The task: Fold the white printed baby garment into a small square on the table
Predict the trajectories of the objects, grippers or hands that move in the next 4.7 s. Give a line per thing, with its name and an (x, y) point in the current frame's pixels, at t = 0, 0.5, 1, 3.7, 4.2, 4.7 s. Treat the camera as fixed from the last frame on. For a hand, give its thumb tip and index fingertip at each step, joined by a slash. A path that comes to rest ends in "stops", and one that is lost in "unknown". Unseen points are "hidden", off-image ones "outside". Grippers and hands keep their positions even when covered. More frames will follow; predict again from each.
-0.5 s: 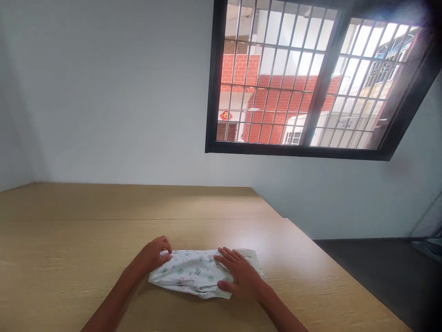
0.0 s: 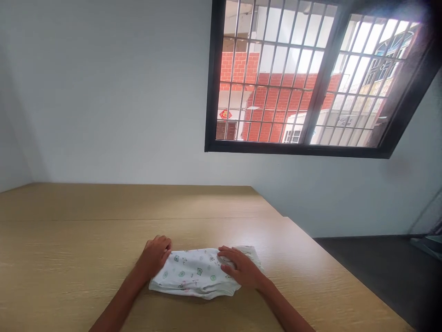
white printed baby pants: (204, 272) (206, 270) (204, 272) (197, 300) (195, 295) (195, 277)
left hand: (169, 248)/(170, 251) (165, 291)/(187, 276) (148, 289)/(158, 291) outside outside unknown

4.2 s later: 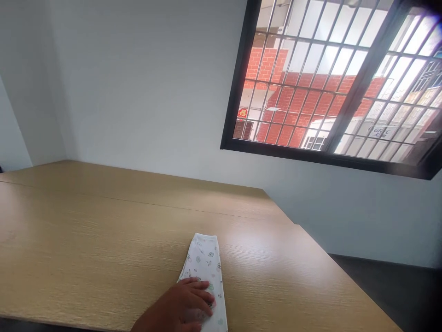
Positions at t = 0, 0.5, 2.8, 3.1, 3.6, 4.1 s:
white printed baby pants: (206, 279) (205, 263) (209, 294) (211, 270) (211, 268) (211, 261)

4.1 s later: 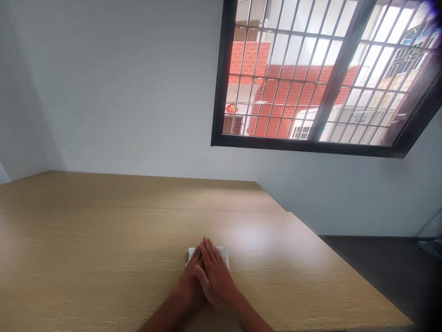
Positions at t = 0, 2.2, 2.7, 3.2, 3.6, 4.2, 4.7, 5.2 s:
white printed baby pants: (207, 259) hidden (213, 247) (226, 250) (204, 258) (214, 268) (208, 264) (215, 256)

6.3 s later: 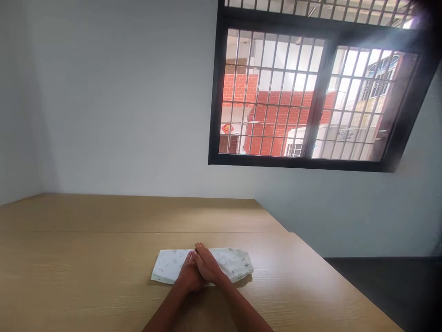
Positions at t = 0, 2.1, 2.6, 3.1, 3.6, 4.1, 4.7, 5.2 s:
white printed baby pants: (202, 266) (202, 319) (207, 309) (198, 311) (199, 303) stops
left hand: (207, 274)/(211, 256) (199, 295)/(213, 274) unknown

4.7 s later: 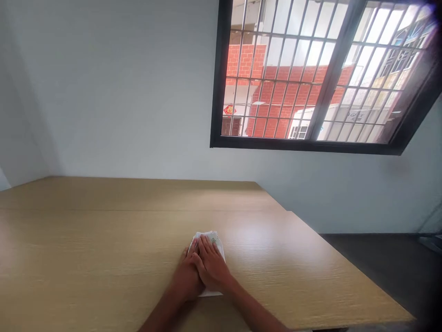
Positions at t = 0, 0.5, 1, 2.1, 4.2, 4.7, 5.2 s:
white printed baby pants: (206, 262) (206, 262) (209, 295) (211, 269) hidden hidden outside
left hand: (206, 271)/(209, 245) (185, 279)/(197, 264) (189, 324)/(196, 313) (208, 282)/(212, 256) unknown
right hand: (193, 257)/(197, 239) (214, 283)/(218, 255) (233, 320)/(226, 313) (195, 281)/(200, 252) unknown

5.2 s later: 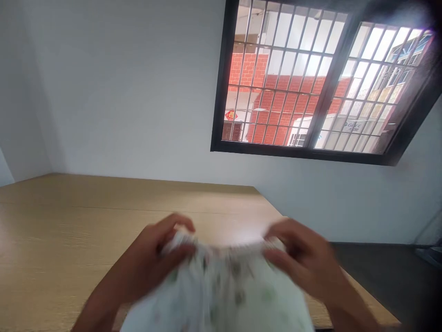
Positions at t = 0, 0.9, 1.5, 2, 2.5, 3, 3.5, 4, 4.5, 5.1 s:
white printed baby pants: (220, 295) (206, 245) (208, 265) (207, 257) (207, 261) (207, 251) (207, 251) (207, 251) (203, 253) (202, 252)
left hand: (193, 227)/(189, 222) outside/(235, 281) (133, 322)/(146, 314) (167, 236)/(164, 243) (165, 242)/(164, 239) (214, 277)/(219, 255) (202, 249)/(202, 235) (174, 247)/(174, 238) (166, 241)/(159, 243) (164, 244)/(164, 239)
right hand: (249, 228)/(250, 224) (215, 231)/(220, 231) (240, 330)/(234, 278) (252, 257)/(247, 262) (247, 259)/(246, 252) (206, 271)/(203, 252) (208, 244)/(212, 232) (220, 248)/(224, 238) (236, 237)/(236, 236) (239, 238)/(237, 235)

